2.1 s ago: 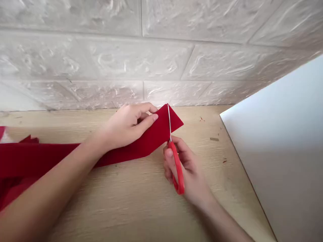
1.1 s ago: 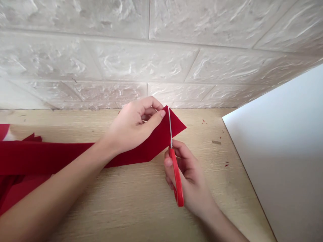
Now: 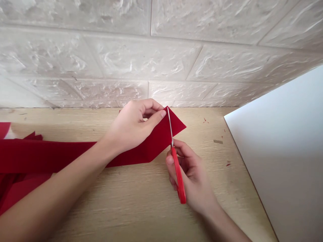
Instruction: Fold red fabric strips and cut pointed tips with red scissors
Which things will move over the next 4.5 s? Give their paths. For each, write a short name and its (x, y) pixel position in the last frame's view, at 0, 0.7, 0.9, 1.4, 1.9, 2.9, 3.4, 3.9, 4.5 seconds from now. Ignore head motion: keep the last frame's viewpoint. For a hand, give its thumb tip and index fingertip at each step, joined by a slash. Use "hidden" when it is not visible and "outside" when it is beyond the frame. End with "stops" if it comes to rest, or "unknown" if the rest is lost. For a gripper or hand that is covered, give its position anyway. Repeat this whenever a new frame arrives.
red-handled scissors: (174, 151) (174, 150) (173, 149) (176, 149) (175, 149) (177, 149) (176, 149) (199, 138) (198, 140)
long red fabric strip: (116, 160) (117, 162) (117, 162) (118, 165) (118, 164) (119, 165) (119, 166) (120, 165) (97, 153)
left hand: (167, 112)/(166, 119) (168, 116)/(169, 123) (168, 117)/(167, 126) (169, 122)/(169, 129) (168, 121)/(169, 128) (169, 121)/(170, 130) (168, 123)/(169, 130) (171, 121)/(169, 128) (173, 119)/(173, 122)
right hand: (157, 157)/(161, 144) (157, 157)/(162, 145) (157, 156)/(162, 144) (160, 154)/(161, 142) (160, 154)/(161, 145) (163, 155)/(165, 150) (162, 152)/(162, 148) (188, 137)/(192, 131) (185, 142)/(188, 132)

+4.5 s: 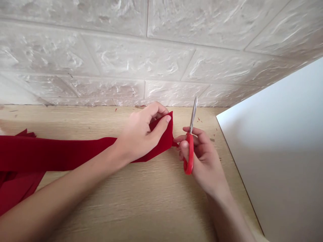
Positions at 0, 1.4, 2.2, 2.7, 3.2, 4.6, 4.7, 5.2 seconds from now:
red-handled scissors: (190, 136) (186, 144) (185, 146) (188, 143) (190, 141) (193, 131) (192, 132) (175, 143)
long red fabric strip: (93, 149) (85, 153) (88, 152) (88, 152) (89, 152) (92, 152) (93, 152) (89, 151)
left hand: (168, 117)/(167, 120) (165, 117)/(166, 121) (169, 120)/(173, 123) (172, 119)/(176, 123) (172, 121)/(176, 125) (174, 126)/(174, 131) (174, 126)/(174, 131) (162, 114)/(160, 122)
right hand: (178, 138)/(182, 130) (167, 143)/(179, 136) (167, 146)/(177, 138) (169, 144)/(180, 136) (171, 142)/(183, 133) (172, 132)/(184, 125) (173, 132)/(184, 125) (158, 146)/(166, 137)

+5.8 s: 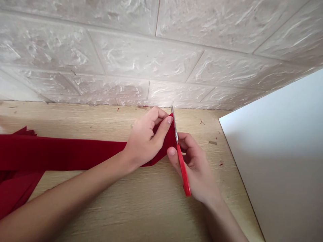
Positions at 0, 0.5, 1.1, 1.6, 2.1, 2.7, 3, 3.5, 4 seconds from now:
red-handled scissors: (179, 147) (180, 147) (179, 146) (181, 147) (179, 147) (179, 148) (178, 146) (196, 137) (206, 136)
left hand: (170, 118)/(167, 127) (171, 120)/(168, 128) (172, 122)/(167, 131) (172, 120)/(168, 130) (172, 122)/(168, 131) (172, 123)/(166, 132) (172, 124)/(166, 133) (173, 122)/(174, 125) (190, 141)/(189, 142)
right hand: (159, 151)/(167, 141) (162, 146)/(167, 142) (159, 149)/(167, 144) (163, 149)/(168, 143) (161, 150)/(168, 144) (160, 149)/(167, 148) (161, 147)/(165, 147) (180, 137)/(188, 134) (203, 140)/(206, 130)

